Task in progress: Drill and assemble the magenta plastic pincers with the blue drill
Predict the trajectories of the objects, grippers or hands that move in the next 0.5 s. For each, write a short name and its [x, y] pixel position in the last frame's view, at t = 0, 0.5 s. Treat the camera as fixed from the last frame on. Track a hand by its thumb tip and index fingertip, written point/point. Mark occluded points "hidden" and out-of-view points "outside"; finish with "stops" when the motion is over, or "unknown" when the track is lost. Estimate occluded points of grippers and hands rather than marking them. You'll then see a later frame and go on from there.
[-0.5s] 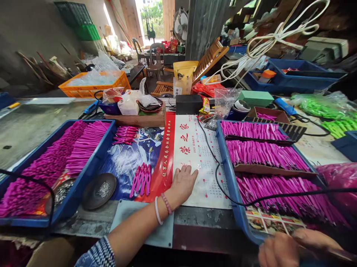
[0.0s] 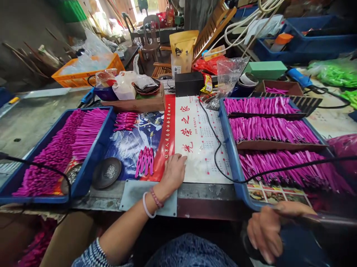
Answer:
left hand: [183, 164]/[187, 157] [176, 190]/[182, 184]

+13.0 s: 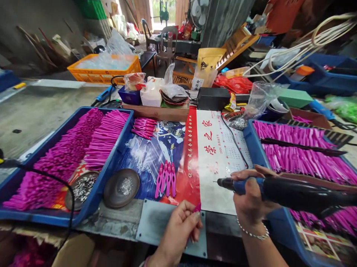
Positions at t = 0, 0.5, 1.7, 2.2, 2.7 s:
blue and black electric drill: [271, 190] [294, 228] hidden hidden [301, 208]
magenta plastic pincer: [196, 216] [192, 222] [193, 224] [193, 225] [200, 218]
left hand: [200, 210]/[195, 215] [191, 200]/[196, 211] [190, 204]/[197, 209] [187, 202]/[196, 213] [197, 207]/[197, 213]
right hand: [246, 177]/[259, 167] [324, 236]/[307, 199] unknown

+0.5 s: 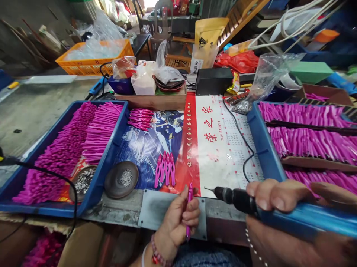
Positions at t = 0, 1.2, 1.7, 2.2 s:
blue and black electric drill: [296, 219] hidden hidden [306, 194]
magenta plastic pincer: [189, 210] [190, 212] [190, 213] [197, 206]
left hand: [188, 189]/[194, 199] [187, 193]/[195, 197] [184, 191]/[193, 201] [193, 195]/[194, 201]

